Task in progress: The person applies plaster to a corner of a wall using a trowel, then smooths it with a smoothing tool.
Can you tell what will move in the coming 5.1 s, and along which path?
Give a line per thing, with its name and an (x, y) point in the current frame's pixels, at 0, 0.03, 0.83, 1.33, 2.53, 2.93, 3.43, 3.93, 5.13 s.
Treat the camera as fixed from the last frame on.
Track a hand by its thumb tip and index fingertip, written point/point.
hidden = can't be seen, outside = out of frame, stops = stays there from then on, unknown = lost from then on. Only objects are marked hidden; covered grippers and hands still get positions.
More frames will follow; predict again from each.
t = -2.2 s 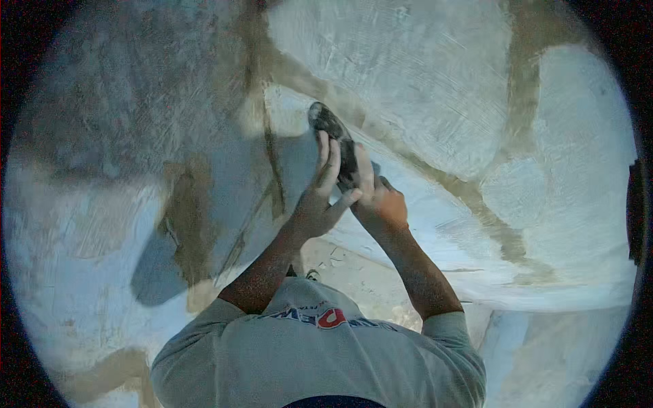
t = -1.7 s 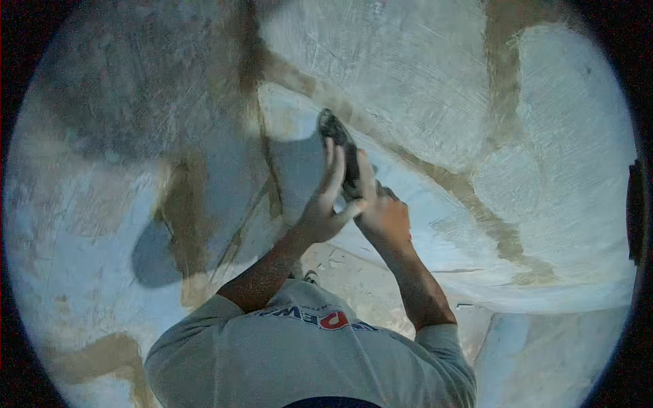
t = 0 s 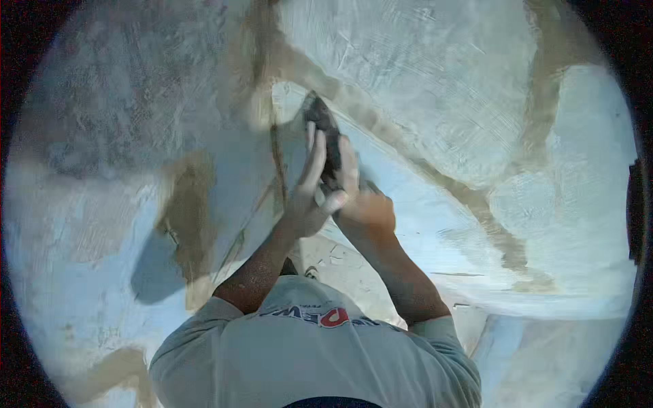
dark pointed metal trowel: (329, 141) (323, 136) (347, 146) (377, 164) (386, 174) (337, 141) (367, 160) (312, 124) (400, 187)
left hand: (350, 198)/(322, 134) (343, 193)/(316, 133) (360, 204)/(336, 137) (390, 224)/(367, 157) (398, 230)/(373, 163) (353, 193)/(325, 132) (380, 214)/(354, 146) (323, 168)/(304, 113) (409, 236)/(395, 170)
right hand: (334, 203)/(348, 182) (330, 200)/(344, 183) (348, 205)/(362, 177) (380, 221)/(391, 196) (386, 227)/(401, 199) (348, 198)/(359, 175) (370, 213)/(386, 175) (327, 182)/(335, 148) (401, 232)/(418, 195)

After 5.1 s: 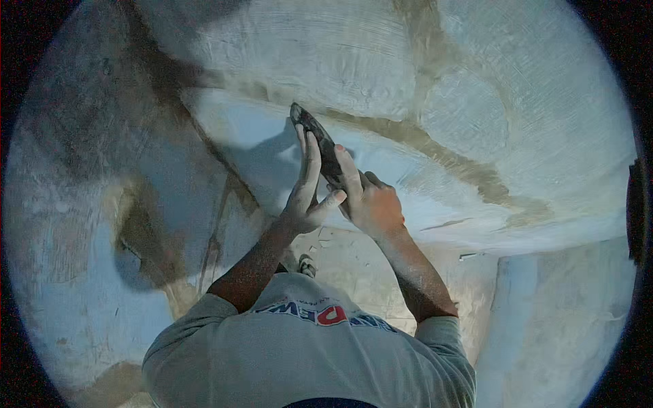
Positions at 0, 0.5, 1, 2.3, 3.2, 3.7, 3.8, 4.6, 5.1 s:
dark pointed metal trowel: (323, 148) (375, 167) (247, 136) (217, 129) (215, 129) (287, 142) (271, 138) (304, 145) (263, 127)
left hand: (347, 194)/(311, 133) (382, 220)/(360, 153) (270, 170)/(232, 122) (236, 167)/(218, 128) (230, 160)/(210, 122) (304, 196)/(268, 132) (284, 188)/(251, 129) (321, 197)/(282, 134) (287, 173)/(244, 124)
right hand: (344, 193)/(344, 149) (377, 211)/(395, 168) (274, 179)/(271, 143) (248, 181)/(250, 156) (250, 173)/(251, 147) (302, 192)/(309, 143) (286, 187)/(290, 138) (317, 194)/(326, 150) (283, 177)/(286, 146)

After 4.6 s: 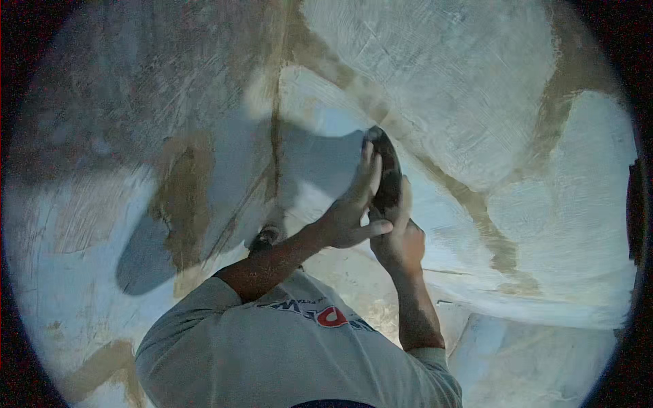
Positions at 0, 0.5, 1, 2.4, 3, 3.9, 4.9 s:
dark pointed metal trowel: (388, 172) (357, 138) (334, 116) (328, 123) (430, 255) (416, 274) (438, 218)
left hand: (391, 228)/(376, 155) (368, 193)/(341, 127) (354, 171)/(320, 106) (340, 162)/(323, 106) (409, 275)/(407, 253) (411, 290)/(411, 257) (444, 253)/(428, 198)
right hand: (376, 219)/(402, 184) (353, 192)/(366, 164) (339, 176)/(353, 156) (337, 177)/(340, 150) (411, 274)/(435, 262) (404, 303)/(438, 278) (429, 252)/(451, 221)

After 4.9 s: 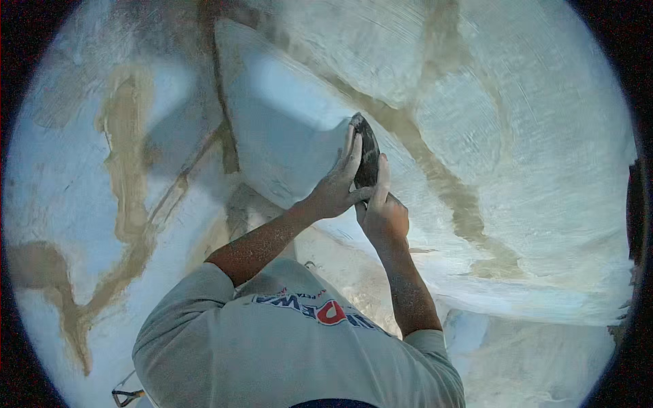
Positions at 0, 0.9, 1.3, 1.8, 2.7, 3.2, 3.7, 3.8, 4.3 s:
dark pointed metal trowel: (367, 156) (366, 151) (415, 203) (371, 151) (318, 104) (396, 168) (303, 103) (309, 111) (373, 163)
left hand: (376, 195)/(355, 135) (362, 178)/(354, 126) (409, 229)/(410, 183) (379, 190)/(357, 129) (325, 138)/(305, 84) (401, 208)/(383, 144) (317, 140)/(287, 88) (323, 143)/(295, 93) (382, 201)/(363, 140)
right hand: (362, 198)/(384, 160) (364, 192)/(385, 152) (403, 238)/(433, 209) (363, 196)/(390, 157) (324, 154)/(338, 117) (383, 214)/(415, 177) (309, 152)/(319, 117) (316, 158)/(332, 115) (362, 206)/(393, 169)

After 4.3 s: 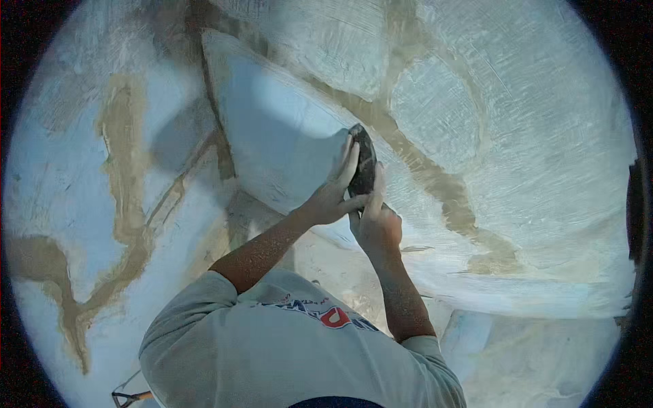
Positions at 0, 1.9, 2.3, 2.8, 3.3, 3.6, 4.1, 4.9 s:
dark pointed metal trowel: (363, 164) (314, 122) (295, 107) (388, 177) (325, 127) (350, 143) (319, 122) (372, 166)
left hand: (371, 201)/(353, 142) (317, 153)/(308, 103) (300, 126)/(289, 82) (387, 203)/(379, 153) (328, 151)/(320, 106) (349, 168)/(343, 120) (322, 146)/(316, 101) (380, 198)/(365, 144)
right hand: (353, 207)/(382, 169) (310, 171)/(335, 128) (296, 155)/(315, 108) (376, 219)/(405, 181) (325, 174)/(345, 133) (339, 189)/(366, 150) (321, 171)/(340, 134) (364, 209)/(388, 174)

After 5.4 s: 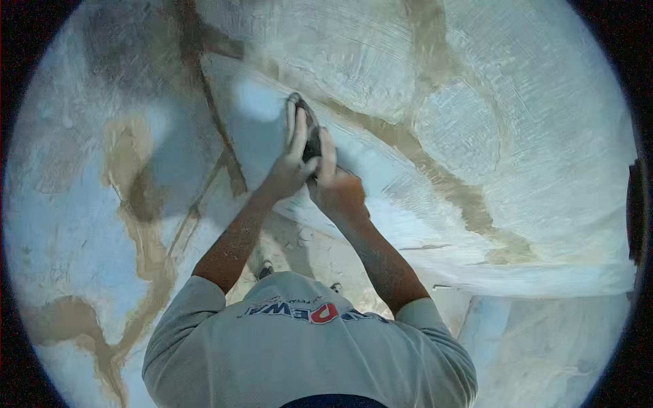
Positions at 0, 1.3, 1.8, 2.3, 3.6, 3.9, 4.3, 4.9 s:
dark pointed metal trowel: (310, 133) (327, 147) (306, 132) (383, 179) (332, 149) (366, 168) (336, 152) (285, 119)
left hand: (318, 157)/(300, 109) (342, 175)/(317, 125) (313, 153)/(300, 108) (385, 201)/(375, 156) (335, 167)/(326, 125) (367, 189)/(355, 145) (342, 176)/(327, 129) (289, 139)/(276, 96)
right hand: (315, 172)/(330, 139) (332, 193)/(348, 151) (311, 178)/(328, 133) (380, 218)/(401, 178) (334, 192)/(351, 149) (366, 210)/(386, 165) (338, 195)/(349, 165) (288, 161)/(306, 128)

